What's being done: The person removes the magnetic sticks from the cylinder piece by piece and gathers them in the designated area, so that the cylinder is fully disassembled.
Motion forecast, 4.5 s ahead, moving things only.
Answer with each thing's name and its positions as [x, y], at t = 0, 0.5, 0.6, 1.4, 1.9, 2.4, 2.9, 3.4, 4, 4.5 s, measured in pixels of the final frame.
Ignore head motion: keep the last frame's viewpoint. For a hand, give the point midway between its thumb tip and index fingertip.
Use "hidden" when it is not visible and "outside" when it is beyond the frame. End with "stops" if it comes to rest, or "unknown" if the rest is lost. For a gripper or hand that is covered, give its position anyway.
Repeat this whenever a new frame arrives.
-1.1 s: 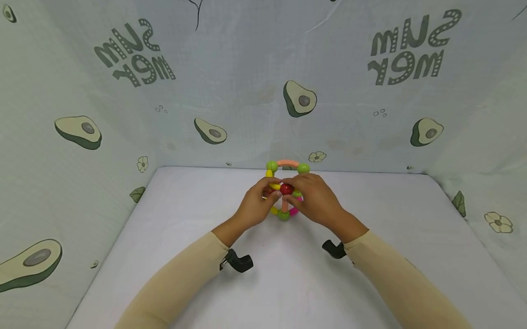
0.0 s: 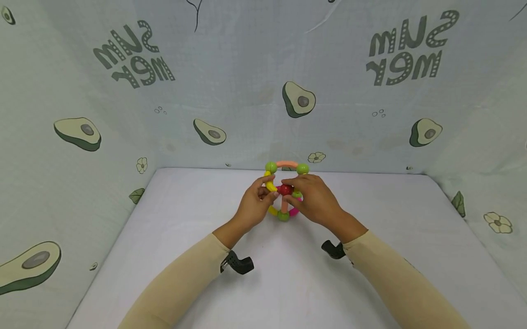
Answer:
left hand: [286, 186] [279, 188] [279, 190] [272, 193] [272, 198] [273, 200] [275, 197] [278, 199] [277, 202] [277, 203]
right hand: [294, 193] [294, 194] [295, 195] [294, 196] [301, 189] [319, 195] [306, 206] [301, 208] stops

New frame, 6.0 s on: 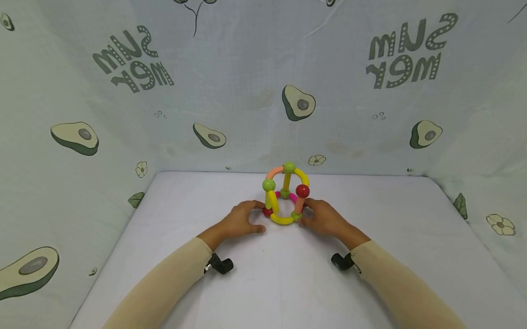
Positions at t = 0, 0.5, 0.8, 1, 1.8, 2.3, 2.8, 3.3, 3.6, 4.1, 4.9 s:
yellow curved magnetic stick: [273, 201] [279, 202] [282, 204] [283, 203] [286, 203] [293, 203] [297, 201] [297, 202] [297, 202] [297, 202] [298, 208]
peach curved magnetic stick: [274, 172] [271, 173] [270, 175] [270, 175] [269, 177] [267, 181] stops
green magnetic ball: [268, 185] [270, 188] [273, 190] [273, 190] [274, 191] [278, 193] [282, 195] stops
left hand: [275, 219] [276, 223] [278, 226] [277, 226] [279, 227] [282, 232] [286, 235] [286, 232] [279, 213] [294, 201] [297, 198]

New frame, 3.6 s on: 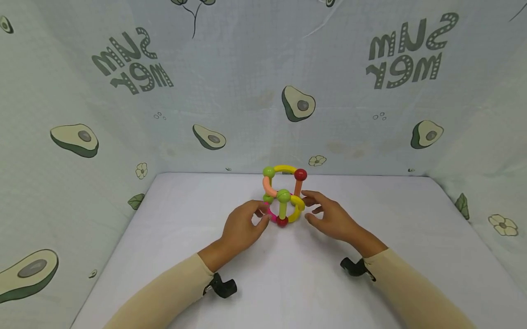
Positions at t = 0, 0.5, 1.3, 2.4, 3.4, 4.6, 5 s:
yellow curved magnetic stick: [298, 202] [298, 202] [298, 209] [298, 208] [304, 210] [332, 216] [340, 219]
left hand: [279, 214] [294, 202] stops
right hand: [313, 205] [312, 210] [307, 213] [304, 213] [310, 213] [339, 220] [347, 223]

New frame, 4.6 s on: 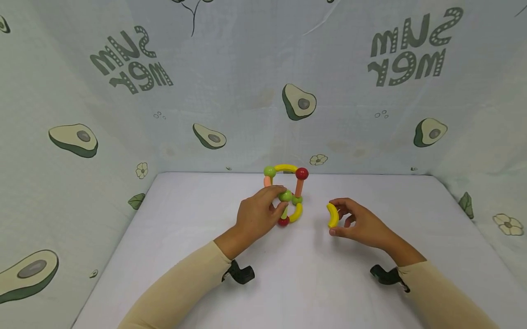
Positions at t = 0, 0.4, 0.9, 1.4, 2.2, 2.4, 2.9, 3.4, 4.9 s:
yellow curved magnetic stick: [333, 216] [342, 219] [352, 222] [358, 225] [359, 230] stops
right hand: [341, 220] [349, 223] [359, 226] [363, 229] [367, 235] [368, 235] [362, 221] [335, 207] [293, 198]

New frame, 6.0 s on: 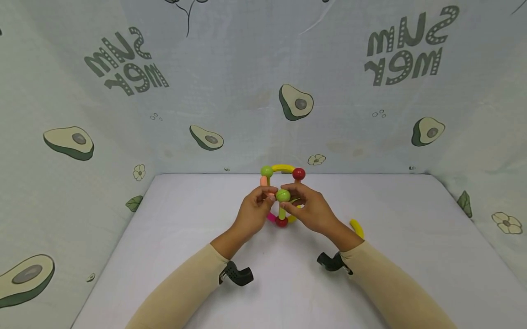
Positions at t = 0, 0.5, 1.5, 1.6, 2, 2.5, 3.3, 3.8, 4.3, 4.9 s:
green magnetic ball: [283, 196] [283, 196] [283, 196] [283, 196] [283, 196] [283, 196] [282, 197] [282, 197] [287, 195] [300, 196]
left hand: [286, 194] [279, 189] [273, 196] [272, 196] [267, 195] [283, 211] [294, 215] stops
right hand: [291, 199] [290, 199] [291, 200] [291, 200] [291, 200] [291, 200] [290, 200] [291, 201] [295, 198] [309, 199]

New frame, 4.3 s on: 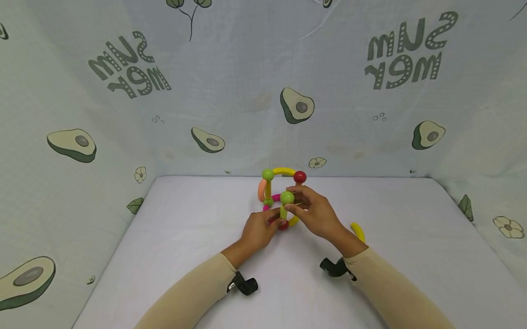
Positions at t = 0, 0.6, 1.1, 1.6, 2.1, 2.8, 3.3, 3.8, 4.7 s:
green magnetic ball: [287, 197] [301, 199] [314, 195] [322, 189] [326, 186] [326, 187] [325, 191] stops
right hand: [296, 201] [310, 202] [324, 198] [334, 190] [338, 186] [338, 188] [338, 191] [336, 185] [309, 203]

